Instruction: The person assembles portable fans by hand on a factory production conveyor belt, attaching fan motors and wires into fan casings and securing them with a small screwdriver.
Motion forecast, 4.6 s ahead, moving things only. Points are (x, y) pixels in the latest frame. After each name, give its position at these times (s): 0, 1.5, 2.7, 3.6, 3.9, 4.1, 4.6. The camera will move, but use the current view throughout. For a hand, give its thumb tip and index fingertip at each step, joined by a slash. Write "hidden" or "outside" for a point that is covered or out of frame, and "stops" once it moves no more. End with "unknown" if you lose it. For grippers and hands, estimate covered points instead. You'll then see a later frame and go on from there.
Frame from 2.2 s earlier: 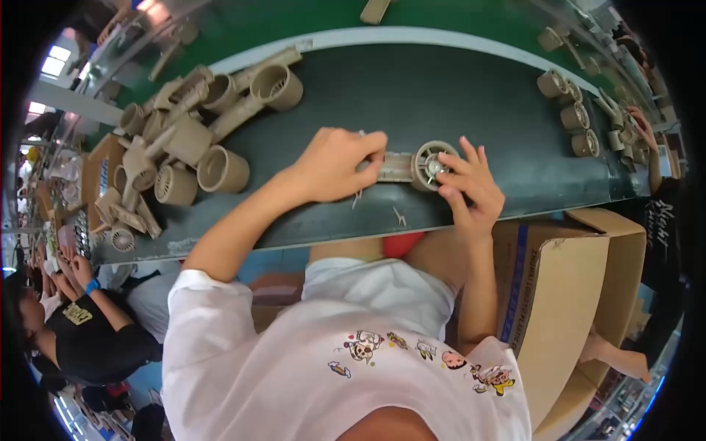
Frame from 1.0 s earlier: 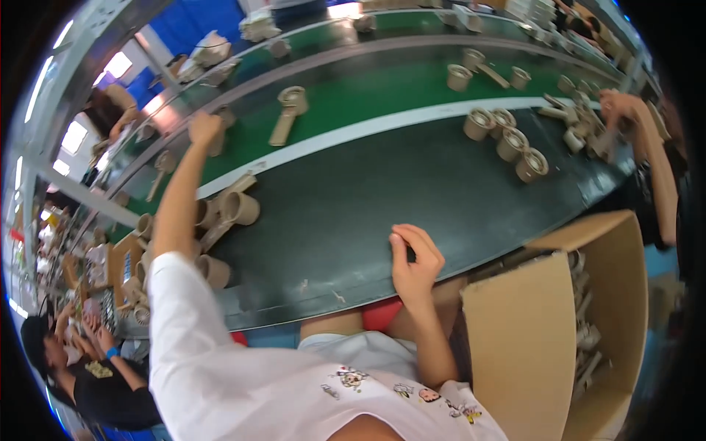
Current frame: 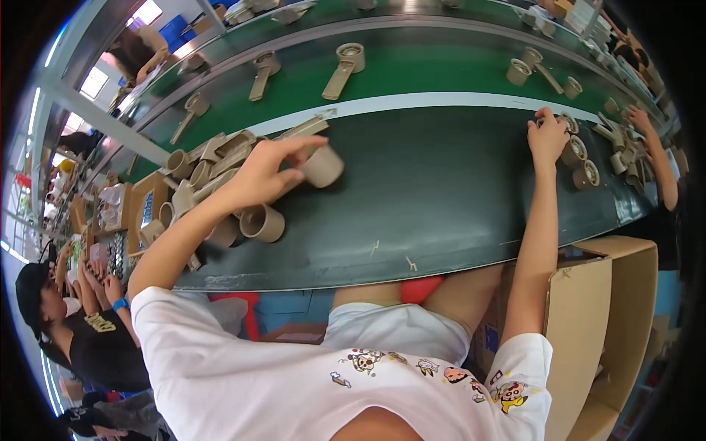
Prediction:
tan fan casing with handle: (309, 168) (383, 204) (388, 202) (388, 202) (392, 203) (395, 203) (401, 207)
round tan fan motor with wire: (545, 128) (465, 201) (431, 238) (434, 216) (442, 210) (445, 199) (417, 195)
left hand: (296, 178)/(323, 141) (385, 218)/(404, 196) (395, 241)/(405, 244) (390, 228)/(376, 220) (377, 228)/(365, 193) (370, 232)/(372, 193) (387, 223)/(387, 199)
right hand: (529, 123)/(538, 113) (455, 214)/(469, 168) (426, 259)/(428, 236) (426, 234)/(429, 209) (434, 229)/(438, 205) (439, 214)/(441, 195) (428, 214)/(420, 197)

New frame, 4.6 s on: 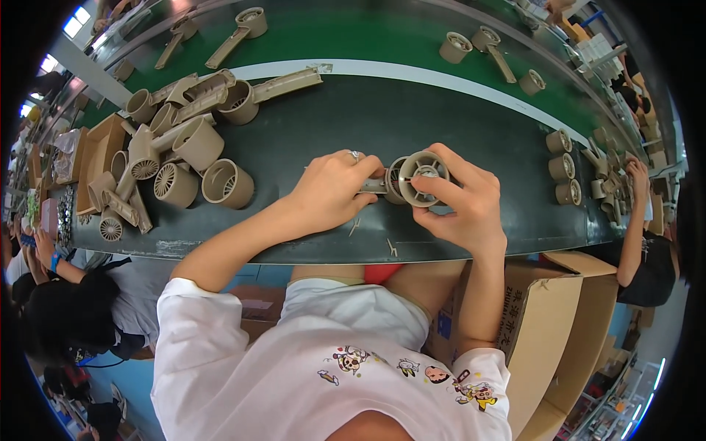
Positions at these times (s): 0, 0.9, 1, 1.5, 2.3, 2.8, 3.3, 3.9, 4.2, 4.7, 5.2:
tan fan casing with handle: (385, 183) (382, 188) (380, 190) (381, 195) (379, 191) (379, 173) outside outside (391, 7) stops
round tan fan motor with wire: (424, 179) (412, 175) (410, 178) (414, 183) (404, 190) (416, 177) outside outside outside stops
round tan fan motor with wire: (455, 47) (455, 47) (455, 47) (455, 47) (455, 47) (455, 47) (455, 47) (455, 47) (490, 59) (643, 219) (614, 223)
left hand: (373, 199)/(379, 173) (379, 186)/(377, 182) (377, 186)/(375, 181) (378, 188)/(374, 182) (353, 180)/(347, 175) (338, 169)/(329, 167) (316, 10)/(301, 15) outside (361, 30)/(351, 15) (445, 73)/(439, 48) (466, 139)/(476, 103)
right hand: (424, 199)/(424, 181) (404, 195)/(414, 181) (404, 195)/(414, 185) (414, 201)/(422, 190) (409, 214)/(413, 201) (401, 183)/(397, 166) (388, 175)/(393, 160) (369, 173)/(378, 172) (377, 170)/(386, 168) (458, 160)/(481, 154) (448, 157)/(489, 148)

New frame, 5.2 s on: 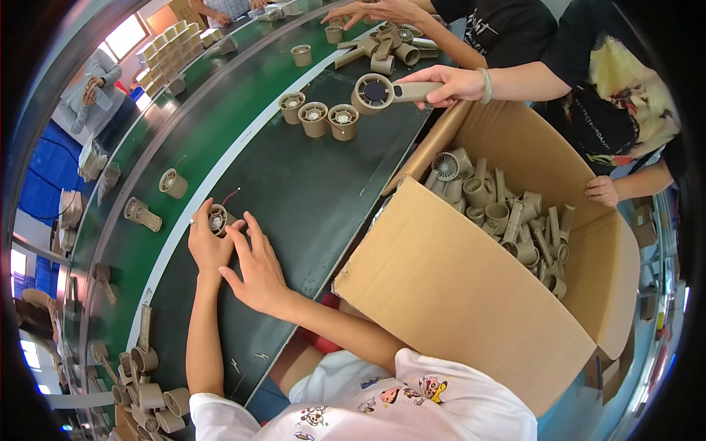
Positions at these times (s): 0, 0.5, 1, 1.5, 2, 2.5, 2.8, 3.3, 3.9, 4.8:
round tan fan motor with wire: (218, 220) (224, 217) (231, 214) (236, 215) (242, 216) (233, 229) (232, 233) (226, 232) (211, 234) (268, 179)
round tan fan motor with wire: (173, 183) (173, 183) (173, 183) (173, 183) (173, 183) (173, 183) (173, 183) hidden hidden (127, 260)
left hand: (239, 222)/(211, 200) (237, 228)/(207, 204) (240, 232)/(211, 202) (243, 239)/(212, 201) (250, 241)/(223, 201) (234, 233)/(220, 205) (232, 235)/(222, 208) (229, 244)/(223, 222) (228, 236)/(219, 209) (139, 249)/(121, 243)
right hand: (226, 268)/(233, 227) (226, 275)/(229, 232) (225, 274)/(227, 233) (228, 276)/(230, 233) (227, 270)/(231, 230) (217, 268)/(221, 228) (214, 265)/(220, 228) (198, 265)/(207, 233) (203, 264)/(206, 243) (271, 193)/(272, 167)

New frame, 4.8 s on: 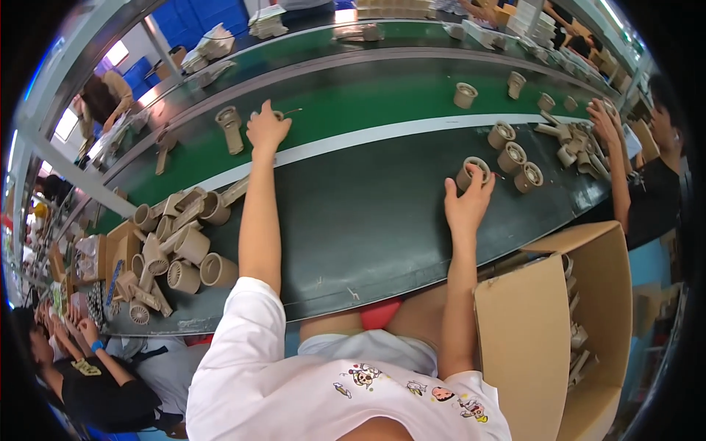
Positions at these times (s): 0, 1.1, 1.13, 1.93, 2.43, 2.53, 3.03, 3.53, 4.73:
round tan fan motor with wire: (473, 174) (493, 163) stops
round tan fan motor with wire: (274, 119) (503, 185) stops
round tan fan motor with wire: (464, 96) (464, 96) (464, 96) (440, 93) (454, 163) (460, 163) (467, 172) (463, 171) (390, 218)
left hand: (288, 120)/(274, 102) (450, 130)/(450, 100) (442, 121)/(440, 92) (446, 108)/(434, 86) (457, 185)/(461, 163) (443, 183)/(461, 156) unknown
right hand: (452, 182)/(470, 166) (466, 188)/(506, 174) (464, 187)/(504, 172) (464, 177)/(504, 162) (422, 194)/(456, 156) (426, 188)/(459, 155) (426, 188)/(455, 159) (425, 189)/(452, 159) (383, 227)/(390, 192)

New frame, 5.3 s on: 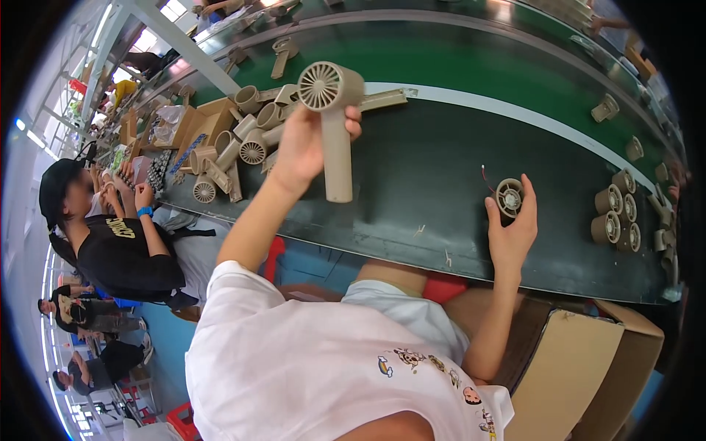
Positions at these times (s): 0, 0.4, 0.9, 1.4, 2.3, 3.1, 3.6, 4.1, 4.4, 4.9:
round tan fan motor with wire: (511, 197) (515, 206) (478, 209) (408, 247) (507, 236) (490, 230) (501, 227) (489, 222) (483, 225) (484, 221)
tan fan casing with handle: (333, 108) (412, 122) (395, 124) (373, 104) (457, 221) (457, 221) (454, 221) (464, 231) (465, 234) (467, 239)
left hand: (313, 92)/(343, 89) (403, 102)/(440, 100) (355, 97)/(391, 93) (317, 89)/(334, 75) (463, 242)/(463, 230) (440, 226)/(425, 247) (442, 233)/(434, 209) (437, 236)/(444, 210) (449, 241)/(456, 224) (449, 233)/(451, 224)
right hand: (493, 200)/(524, 176) (503, 216)/(521, 184) (462, 218)/(490, 185) (381, 264)/(418, 216) (475, 252)/(514, 205) (459, 239)/(477, 222) (491, 241)/(493, 220) (483, 240)/(482, 220) (482, 244)/(476, 224) (474, 249)/(483, 231)

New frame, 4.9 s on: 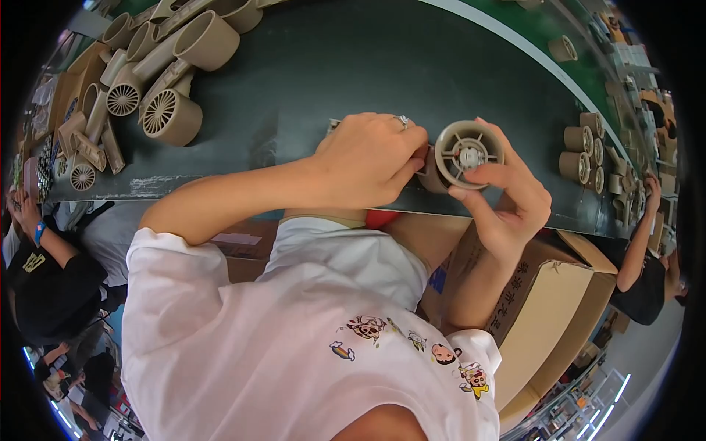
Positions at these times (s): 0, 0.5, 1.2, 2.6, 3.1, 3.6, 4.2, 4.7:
round tan fan motor with wire: (469, 154) (469, 143) (461, 151) (441, 150) (436, 149) (434, 149) (427, 139) outside
tan fan casing with handle: (430, 165) (426, 145) (423, 149) (406, 140) (400, 140) (394, 142) (386, 134) outside
left hand: (412, 163)/(414, 151) (406, 142)/(408, 134) (401, 140)/(403, 130) (372, 136)/(374, 128) (379, 132)/(375, 132) (371, 142)/(360, 138) (362, 130)/(350, 130) outside
right hand: (453, 189)/(470, 170) (434, 165)/(464, 161) (447, 183)/(460, 162) (437, 168)/(444, 173) (427, 166)/(441, 173) (424, 169)/(440, 175) (427, 163)/(438, 149) (431, 151)/(437, 140)

